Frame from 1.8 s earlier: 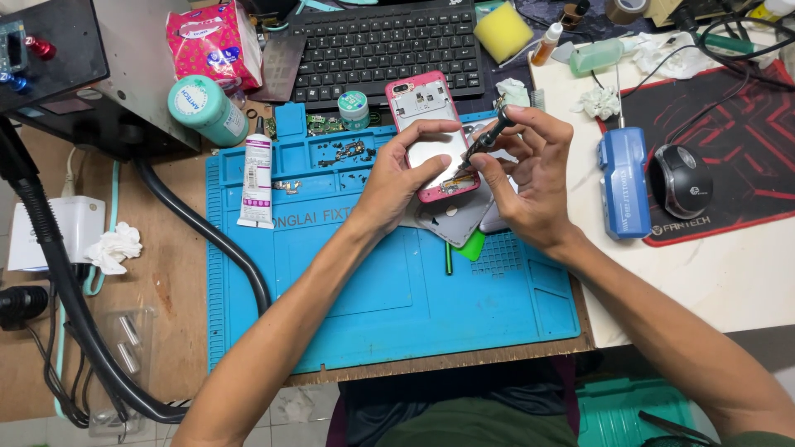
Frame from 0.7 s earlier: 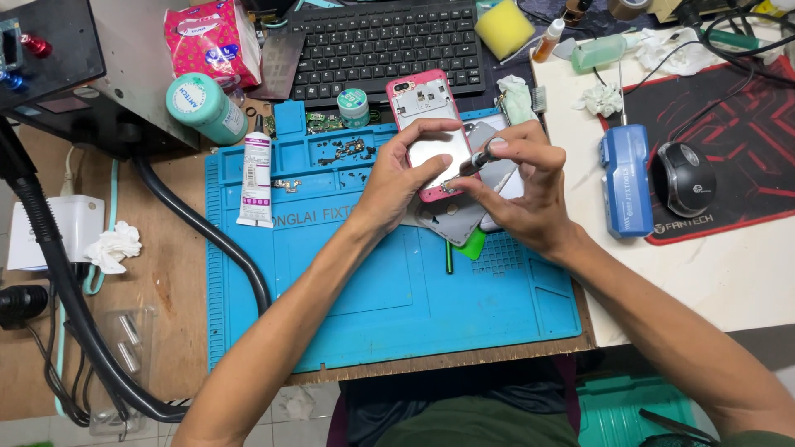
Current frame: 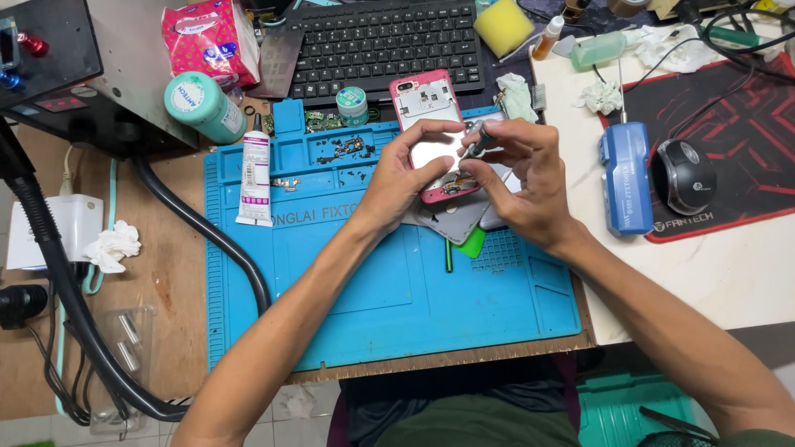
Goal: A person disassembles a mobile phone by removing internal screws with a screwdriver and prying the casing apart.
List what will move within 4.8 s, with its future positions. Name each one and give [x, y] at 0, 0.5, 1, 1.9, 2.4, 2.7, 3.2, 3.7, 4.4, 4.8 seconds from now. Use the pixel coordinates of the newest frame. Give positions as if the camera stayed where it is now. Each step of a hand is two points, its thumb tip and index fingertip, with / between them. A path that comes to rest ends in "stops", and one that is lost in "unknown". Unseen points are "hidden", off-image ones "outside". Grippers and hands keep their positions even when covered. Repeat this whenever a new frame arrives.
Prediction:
right hand: [467, 162]/[494, 121] [461, 174]/[489, 137] [466, 170]/[494, 135] [466, 169]/[490, 135] [463, 168]/[492, 137] [465, 172]/[501, 142] [463, 172]/[494, 143] [468, 169]/[485, 137] [461, 178]/[490, 144] [466, 164]/[481, 132]

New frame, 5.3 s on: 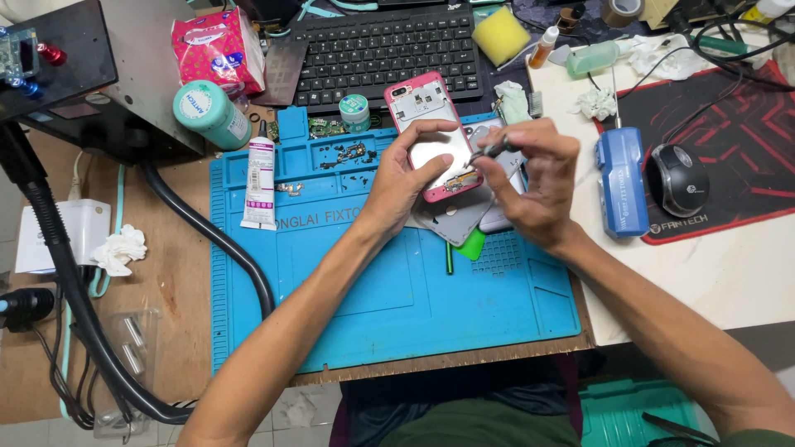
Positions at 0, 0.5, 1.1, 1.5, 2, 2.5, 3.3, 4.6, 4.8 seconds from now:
pink opened smartphone: [432, 137] [449, 144] [443, 141] [438, 138] [440, 138] [430, 133] [426, 131] [437, 137] [439, 138]
black precision screwdriver: [492, 150] [552, 117] [505, 143] [523, 140] [497, 152] [515, 129] [525, 125] [526, 123] [521, 127]
left hand: [457, 158]/[455, 121] [467, 169]/[469, 142] [463, 164]/[464, 128] [457, 159]/[456, 123] [459, 160]/[458, 123] [449, 156]/[448, 119] [445, 153]/[444, 122] [462, 161]/[464, 156] [467, 166]/[461, 162]
right hand: [480, 162]/[511, 134] [533, 137]/[536, 131] [502, 159]/[505, 153] [522, 152]/[524, 149] [498, 167]/[499, 161] [518, 137]/[514, 127] [514, 130]/[523, 121] [526, 118]/[537, 110] [524, 123]/[534, 113]

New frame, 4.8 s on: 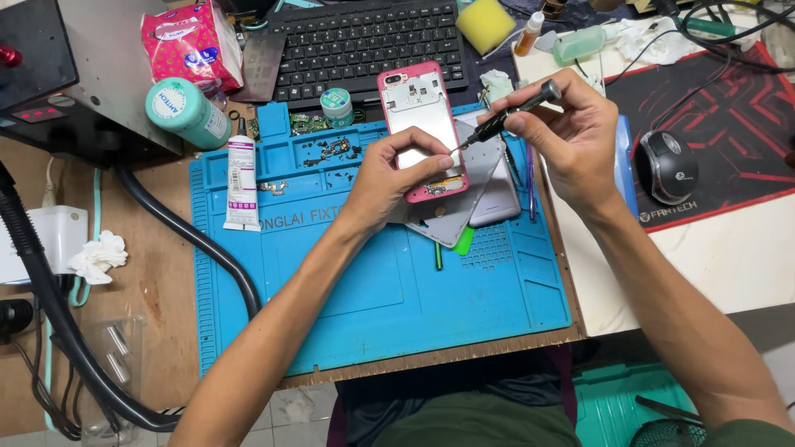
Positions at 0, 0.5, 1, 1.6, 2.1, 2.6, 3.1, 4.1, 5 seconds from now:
pink opened smartphone: [422, 132] [422, 133] [432, 129] [467, 193] [474, 201] [475, 203] [476, 204] [476, 205] [400, 143]
black precision screwdriver: [504, 119] [501, 127] [541, 98] [536, 119] [516, 129] [509, 133] [520, 134] [516, 133] [523, 86]
left hand: [451, 160]/[445, 156] [451, 160]/[442, 161] [432, 125]/[373, 72] [472, 178]/[467, 132] [478, 187]/[474, 137] [478, 187]/[474, 140] [480, 190]/[476, 139] [481, 192]/[476, 139] [396, 132]/[377, 95]
right hand: [507, 115]/[518, 104] [495, 127]/[517, 114] [544, 89]/[613, 49] [534, 133]/[592, 117] [510, 141]/[553, 131] [506, 145]/[546, 137] [521, 147]/[569, 127] [524, 140]/[562, 133] [512, 104]/[530, 90]

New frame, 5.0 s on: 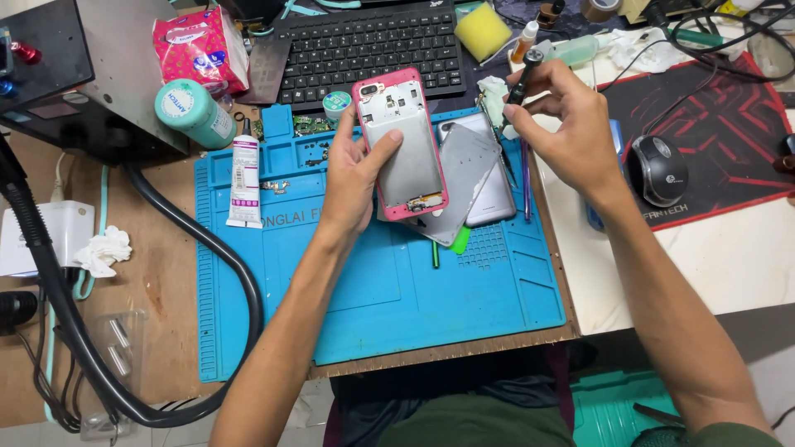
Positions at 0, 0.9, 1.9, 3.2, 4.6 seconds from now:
pink opened smartphone: [400, 144] [434, 168] [397, 137] [408, 143] [404, 142]
black precision screwdriver: [519, 91] [500, 118] [460, 158] [458, 167] [455, 170]
left hand: [396, 133]/[378, 98] [449, 162]/[444, 157] [405, 141]/[391, 100] [410, 149]/[394, 103] [404, 147]/[390, 103]
right hand: [508, 107]/[526, 95] [487, 136]/[496, 107] [454, 182]/[490, 146] [460, 162]/[476, 150] [463, 171]/[480, 156]

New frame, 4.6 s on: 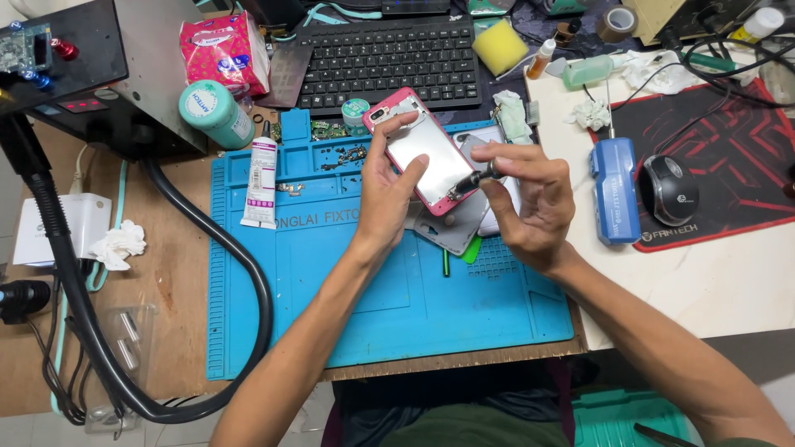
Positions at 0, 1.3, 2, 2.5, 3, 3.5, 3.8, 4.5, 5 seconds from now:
pink opened smartphone: [420, 151] [416, 151] [378, 130] [374, 134] [441, 170] [449, 178] [450, 179] [477, 204] [487, 218]
black precision screwdriver: [473, 180] [463, 167] [534, 108] [525, 120] [525, 122] [513, 136] [514, 143] [531, 131] [504, 146]
left hand: [420, 156]/[408, 112] [415, 155]/[404, 114] [379, 138]/[367, 100] [370, 120]/[375, 113] [464, 171]/[460, 154] [459, 171]/[461, 173] [457, 170]/[461, 173] [479, 194]/[470, 148] [491, 209]/[483, 155]
right hand: [480, 181]/[499, 168] [454, 187]/[479, 145] [525, 120]/[534, 102] [515, 134]/[530, 126] [510, 133]/[527, 104] [494, 153]/[514, 121] [492, 157]/[520, 130] [515, 144]/[572, 122] [485, 164]/[535, 131]

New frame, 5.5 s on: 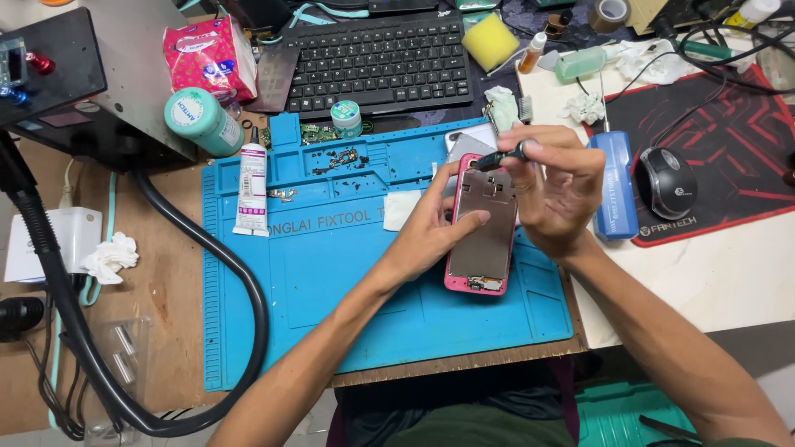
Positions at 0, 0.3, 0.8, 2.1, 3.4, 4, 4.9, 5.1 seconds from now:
pink opened smartphone: [483, 225] [482, 224] [482, 227] [412, 162] [442, 186] [437, 184] [452, 195] [457, 199]
black precision screwdriver: [497, 159] [499, 163] [495, 160] [593, 99] [509, 139] [508, 144] [507, 146] [496, 152]
left hand: [489, 213]/[482, 159] [489, 213]/[482, 160] [490, 214]/[482, 162] [409, 150]/[385, 115] [461, 182]/[458, 158] [456, 182]/[453, 174] [458, 181]/[450, 118] [464, 187]/[457, 122]
right hand: [505, 159]/[532, 149] [501, 164]/[532, 154] [496, 160]/[519, 152] [570, 96]/[568, 95] [494, 148]/[504, 124] [493, 154]/[500, 132] [487, 162]/[549, 121] [478, 170]/[527, 134]

